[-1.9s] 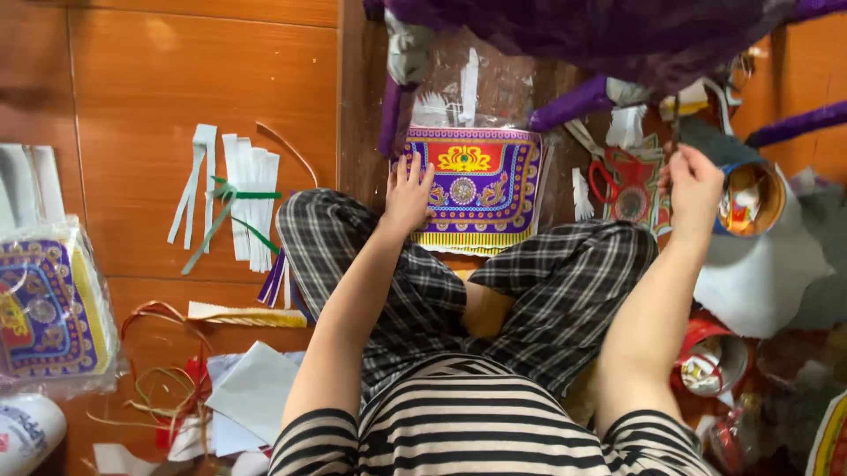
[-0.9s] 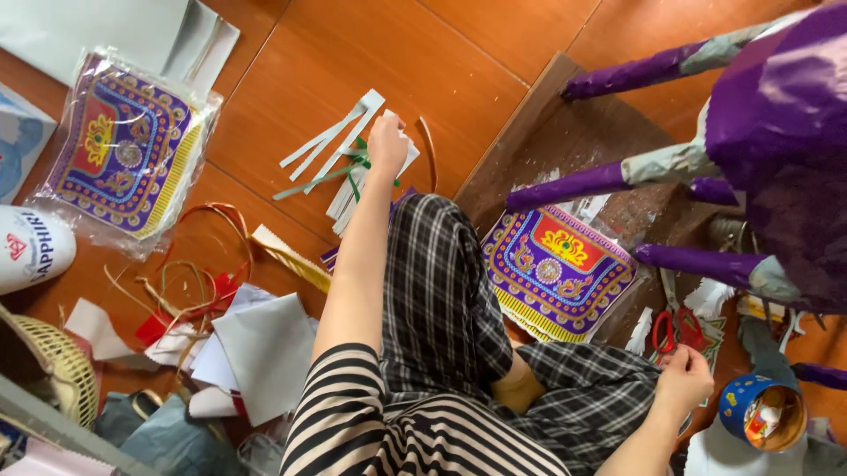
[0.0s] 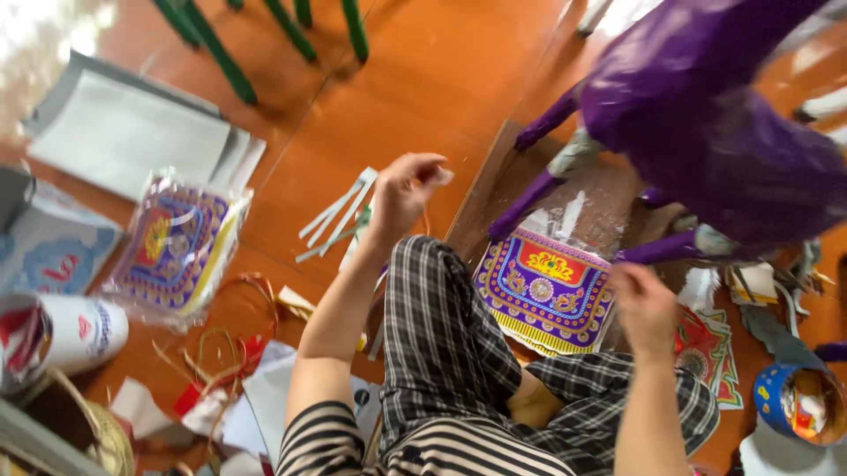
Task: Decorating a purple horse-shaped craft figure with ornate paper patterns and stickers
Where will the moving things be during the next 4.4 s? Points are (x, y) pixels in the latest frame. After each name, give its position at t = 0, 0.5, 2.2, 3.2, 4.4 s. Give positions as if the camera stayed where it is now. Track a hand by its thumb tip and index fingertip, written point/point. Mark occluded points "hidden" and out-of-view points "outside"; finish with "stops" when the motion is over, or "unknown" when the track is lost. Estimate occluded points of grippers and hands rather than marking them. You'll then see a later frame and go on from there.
long white paper strip: (430, 185) (546, 201) (710, 52) hidden hidden
left hand: (447, 177)/(447, 161) (573, 146)/(588, 123) (580, 24)/(559, 40) (452, 214)/(449, 216) (455, 226)/(451, 225)
right hand: (611, 276)/(616, 270) (580, 155)/(589, 150) outside (751, 468)/(752, 474) (749, 309)/(764, 299)

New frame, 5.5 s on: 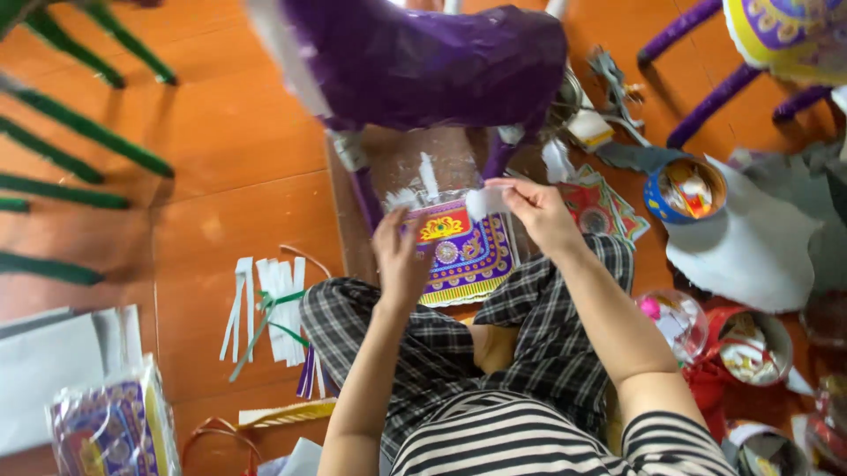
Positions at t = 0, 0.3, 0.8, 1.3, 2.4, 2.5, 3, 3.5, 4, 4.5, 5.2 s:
colourful dragon head sticker: (484, 202) (446, 226) (364, 172) outside hidden hidden hidden hidden hidden hidden hidden
left hand: (436, 237)/(428, 213) (432, 230)/(433, 232) (375, 179)/(361, 181) outside outside outside (252, 320)/(231, 313) (405, 299)/(402, 289) (411, 296)/(408, 290) stops
right hand: (504, 197)/(485, 183) (466, 208)/(447, 194) (389, 163)/(392, 166) outside outside outside (487, 279)/(485, 272) (505, 269)/(505, 261) (648, 298)/(650, 292) (628, 217)/(627, 209) (642, 217)/(652, 216)

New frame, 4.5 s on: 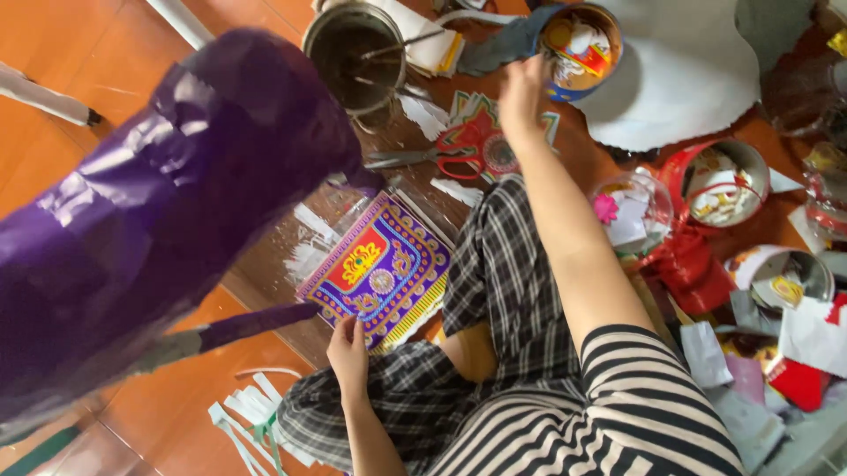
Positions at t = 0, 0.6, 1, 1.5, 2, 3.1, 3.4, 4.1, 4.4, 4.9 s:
single grey scalloped paper cutout: hidden hidden hidden hidden hidden (647, 200) (521, 224) (389, 292) (387, 289) (401, 295)
stack of grey scalloped paper cutouts: (503, 44) (503, 44) (537, 33) (636, 112) (629, 195) (639, 198) (635, 257) stops
left hand: (359, 324)/(355, 319) (357, 320)/(357, 316) (356, 321)/(354, 317) (359, 320)/(354, 312) (369, 319)/(363, 310) (375, 316)/(367, 307) (378, 310)/(373, 297) (364, 295)/(357, 280) (376, 283)/(357, 275) (376, 284)/(367, 264)
right hand: (515, 83)/(508, 74) (528, 72)/(538, 64) (494, 22)/(496, 20) (650, 95)/(654, 77) (649, 190)/(652, 180) (645, 200)/(657, 197) (522, 215)/(521, 198) (389, 279)/(394, 274) (392, 286)/(398, 280) (405, 289)/(407, 275)

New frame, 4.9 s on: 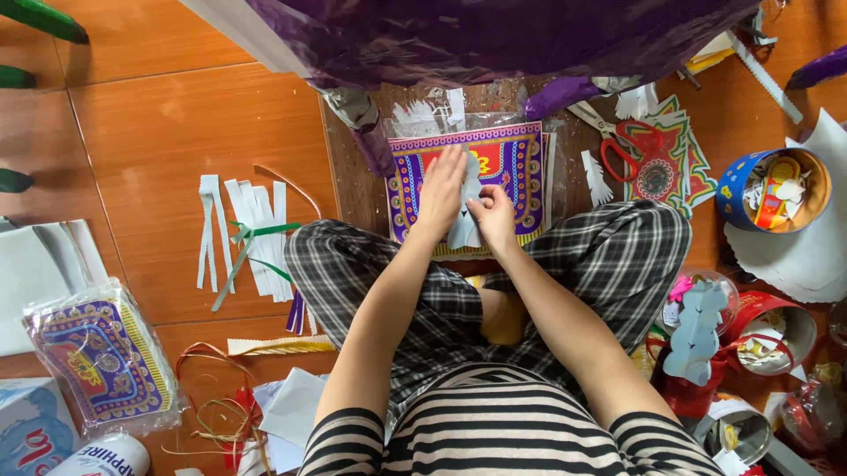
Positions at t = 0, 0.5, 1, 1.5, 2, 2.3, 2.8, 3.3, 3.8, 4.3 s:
ornate purple saddle paper: (466, 188) (466, 188) (466, 188) (468, 190) (479, 180) (484, 202) (516, 145) (508, 62) (503, 44) (504, 24)
single grey scalloped paper cutout: (464, 201) (467, 196) (473, 201) (467, 196) (473, 183) (500, 191) (512, 134) (500, 67) (494, 53) (487, 38)
left hand: (457, 174)/(467, 151) (478, 188)/(469, 151) (473, 182)/(473, 153) (457, 193)/(457, 174) (459, 175)/(457, 141) (473, 163)/(463, 137) (351, 91)/(354, 95) (301, 31)/(303, 36) (297, 15)/(295, 24) outside
right hand: (468, 200)/(477, 190) (478, 209)/(476, 196) (483, 238)/(480, 234) (518, 146)/(526, 135) (507, 154)/(540, 112) (513, 176)/(509, 167) (682, 35)/(676, 45) outside outside outside

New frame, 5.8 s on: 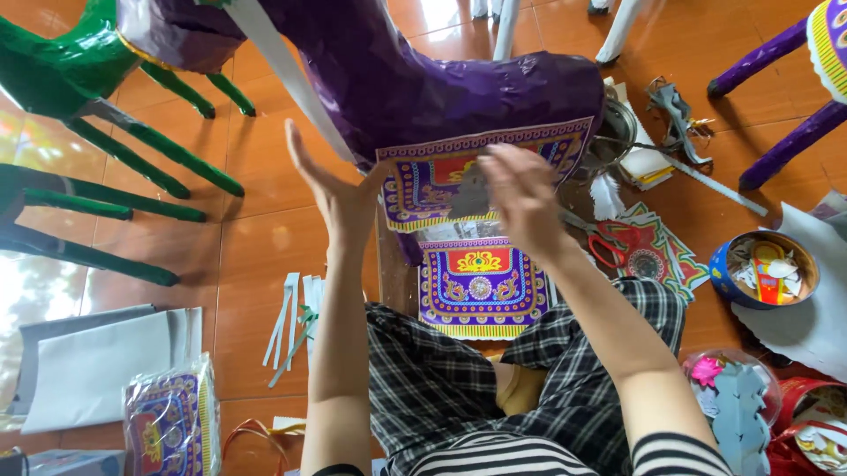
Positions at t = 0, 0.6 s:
left hand: (390, 158)/(293, 129) (380, 151)/(289, 107)
right hand: (490, 174)/(481, 155) (554, 148)/(556, 125)

